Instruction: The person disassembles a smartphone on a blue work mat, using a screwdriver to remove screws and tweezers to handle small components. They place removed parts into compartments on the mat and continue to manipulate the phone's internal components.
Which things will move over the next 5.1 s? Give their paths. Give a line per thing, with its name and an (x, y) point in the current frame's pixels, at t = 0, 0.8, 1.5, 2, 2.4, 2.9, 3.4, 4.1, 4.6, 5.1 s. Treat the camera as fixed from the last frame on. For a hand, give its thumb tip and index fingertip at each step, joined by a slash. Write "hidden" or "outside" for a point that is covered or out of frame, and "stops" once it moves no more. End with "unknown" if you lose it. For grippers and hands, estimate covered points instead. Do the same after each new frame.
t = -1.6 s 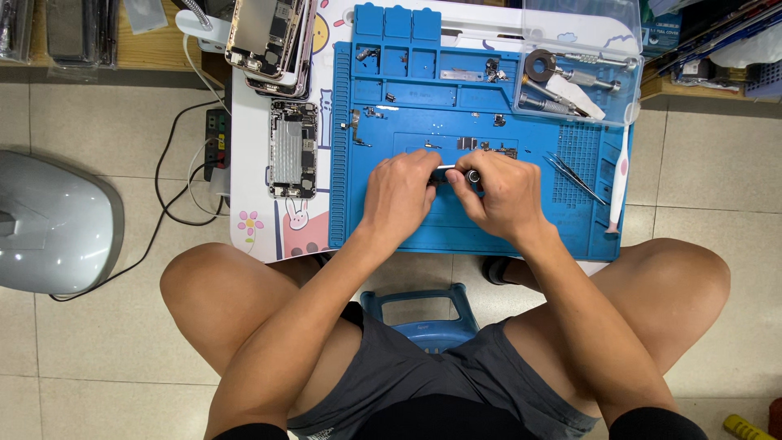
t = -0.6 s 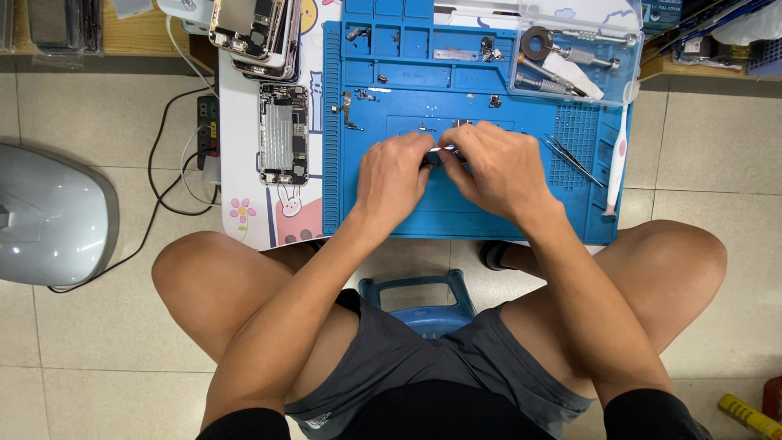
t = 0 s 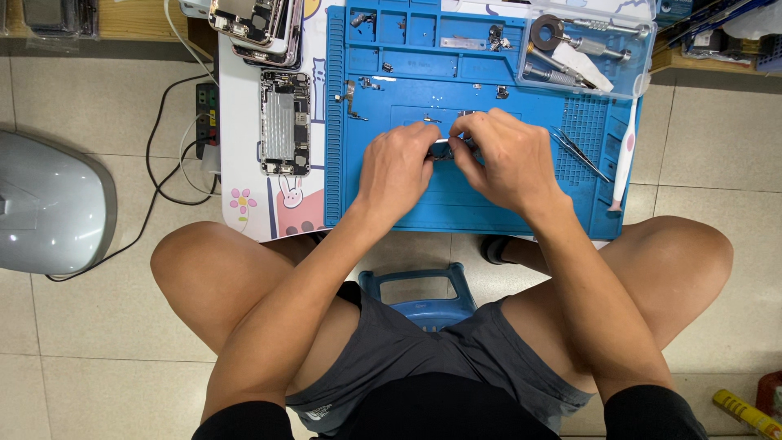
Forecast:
light blue precision screwdriver: (464, 144) (461, 145) (454, 134) (452, 126) (455, 122) (452, 122) (447, 120) (443, 123) (461, 125) (453, 126)
left hand: (424, 157)/(433, 148) (426, 158)/(432, 149) (428, 157)/(434, 139) (428, 157)/(436, 131) (428, 157)/(438, 127) (426, 157)/(437, 125) (427, 159)/(435, 125) (430, 157)/(437, 128) (429, 156)/(434, 135) (429, 156)/(436, 136)
right hand: (455, 135)/(455, 133) (450, 138)/(449, 134) (448, 126)/(439, 117) (436, 121)/(439, 106) (453, 121)/(454, 98) (449, 121)/(451, 96) (453, 123)/(445, 101) (448, 128)/(445, 103) (451, 127)/(463, 105) (450, 123)/(454, 111)

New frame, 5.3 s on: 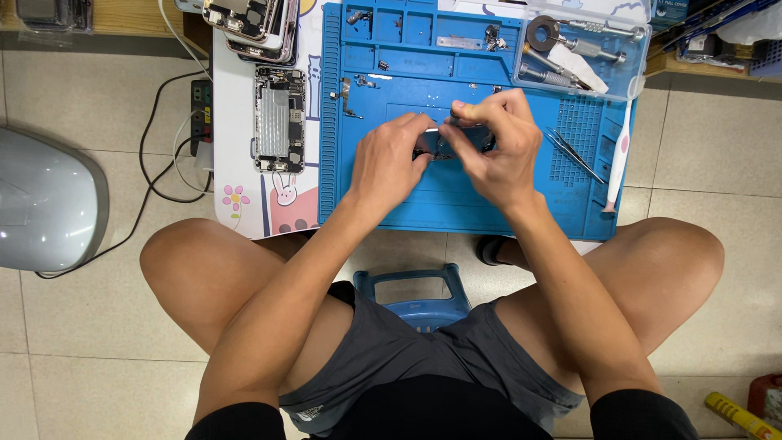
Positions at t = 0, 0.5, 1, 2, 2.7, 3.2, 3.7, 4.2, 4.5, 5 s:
silver smartphone housing: (441, 143) (442, 145) (441, 143) (452, 146) (437, 146) (433, 146) (432, 144) (425, 148) (421, 150) (436, 147)
light blue precision screwdriver: (450, 125) (454, 124) (451, 122) (555, 111) (468, 153) (460, 152) (457, 151) (451, 142) (446, 136) (468, 133)
right hand: (444, 122)/(453, 109) (447, 120)/(455, 112) (445, 122)/(454, 111) (556, 92)/(555, 99) (445, 146)/(455, 151) (437, 145)/(447, 151) (438, 145)/(447, 150) (433, 141)/(444, 145) (434, 140)/(442, 141) (442, 128)/(455, 138)

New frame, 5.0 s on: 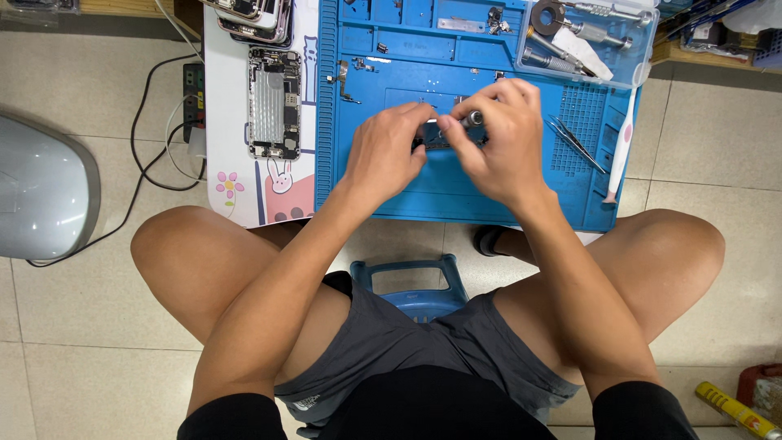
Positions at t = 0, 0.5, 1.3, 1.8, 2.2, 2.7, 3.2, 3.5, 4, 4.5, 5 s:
silver smartphone housing: (436, 134) (455, 132) (452, 135) (451, 133) (450, 126) (448, 126) (455, 134) (456, 143) stops
light blue precision screwdriver: (469, 120) (588, 76) (626, 85) (579, 52) (586, 55) (584, 57) (584, 57) (584, 57) (578, 60) (628, 32) (509, 69)
left hand: (417, 145)/(430, 127) (422, 141)/(430, 130) (427, 144)/(429, 132) (431, 142)/(431, 129) (427, 141)/(433, 118) (430, 145)/(432, 110) (433, 146)/(426, 128) (412, 138)/(425, 144) (425, 145)/(429, 139) (448, 157)/(432, 135) (454, 157)/(433, 137)
right hand: (442, 114)/(456, 125) (582, 50)/(583, 67) (624, 68)/(629, 58) (579, 57)/(580, 41) (588, 72)/(602, 50) (562, 141)/(568, 131) (562, 141)/(567, 133) (572, 103)/(585, 104) (579, 76)/(588, 58) (676, 31)/(656, 28) (516, 75)/(504, 50)

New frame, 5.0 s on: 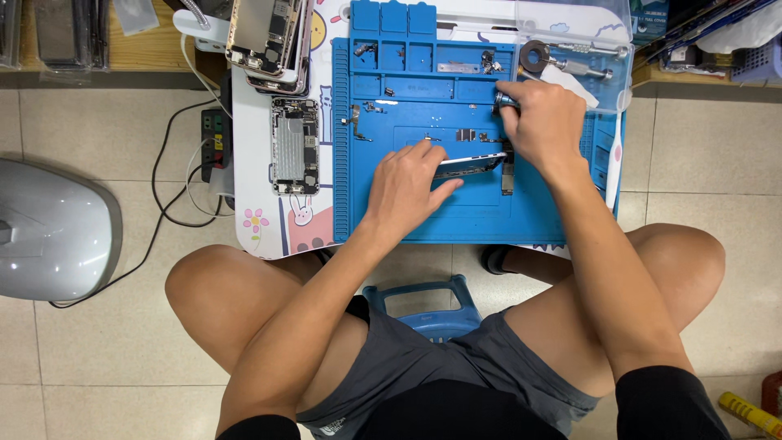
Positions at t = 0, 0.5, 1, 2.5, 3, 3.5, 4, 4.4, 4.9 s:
light blue precision screwdriver: (505, 101) (494, 98) (503, 86) (481, 90) (484, 109) (480, 168) (478, 180) (478, 185) (488, 186)
left hand: (461, 182)/(440, 166) (458, 185)/(442, 161) (456, 185)/(441, 163) (461, 181)/(441, 168) (455, 163)/(459, 151) (457, 162)/(464, 158) (464, 168)/(467, 166) (463, 163)/(466, 162) (463, 162)/(467, 165)
right hand: (512, 107)/(499, 85) (498, 103)/(490, 81) (503, 92)/(496, 78) (502, 86)/(507, 93) (479, 120)/(479, 108) (473, 170)/(469, 160) (470, 177)/(468, 168) (470, 178)/(469, 168) (483, 181)/(478, 164)

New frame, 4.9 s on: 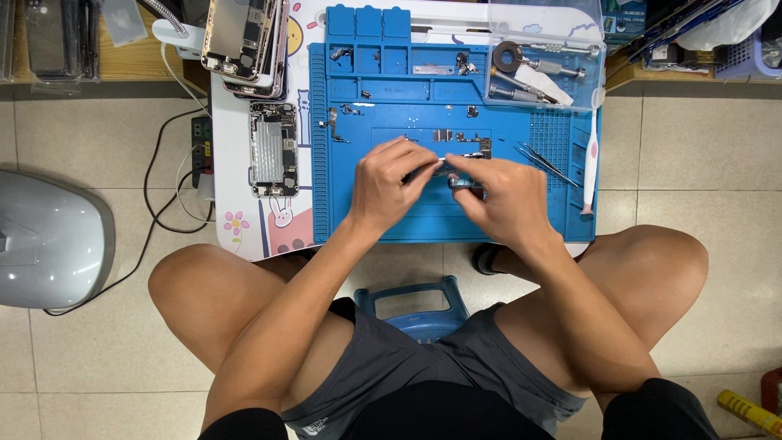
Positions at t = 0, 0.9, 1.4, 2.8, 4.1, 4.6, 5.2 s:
silver smartphone housing: (442, 165) (447, 167) (448, 168) (445, 168) (430, 168) (417, 167) (412, 171)
light blue precision screwdriver: (462, 183) (493, 143) (491, 144) (491, 143) (445, 175) (425, 163) (415, 166)
left hand: (436, 160)/(440, 163) (439, 158)/(444, 160) (438, 159)/(443, 159) (436, 157)/(443, 154) (400, 179)/(419, 158) stops
right hand: (455, 178)/(450, 162) (478, 132)/(475, 140) (473, 134)/(471, 142) (469, 132)/(467, 143) (456, 140)/(457, 159) (417, 140)/(438, 151) (409, 143)/(428, 150)

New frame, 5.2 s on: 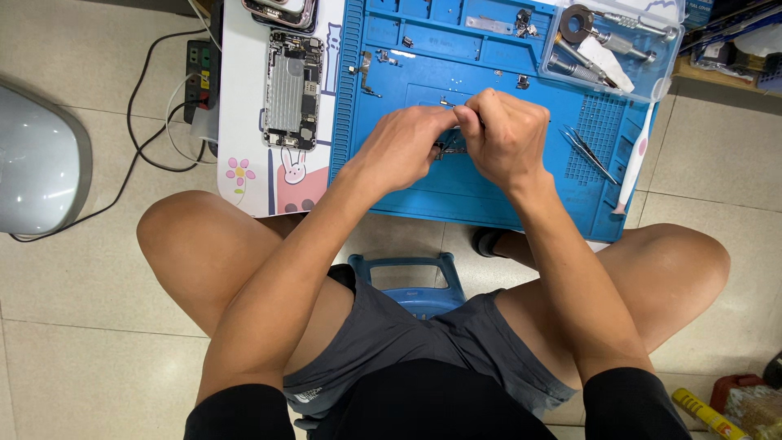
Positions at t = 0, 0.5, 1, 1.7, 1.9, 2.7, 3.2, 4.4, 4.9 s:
left hand: (433, 144)/(461, 124) (433, 144)/(451, 136) (433, 145)/(440, 137) (431, 144)/(429, 140) (425, 142)/(444, 131) (431, 144)/(432, 137) (431, 144)/(430, 139) (433, 146)/(427, 130) (434, 146)/(428, 129)
right hand: (458, 108)/(473, 119) (456, 108)/(472, 118) (455, 109)/(456, 104) (454, 108)/(454, 106) (463, 115)/(452, 101) (453, 106)/(456, 104) (448, 107)/(463, 108) (447, 108)/(452, 103) (447, 109)/(449, 105)

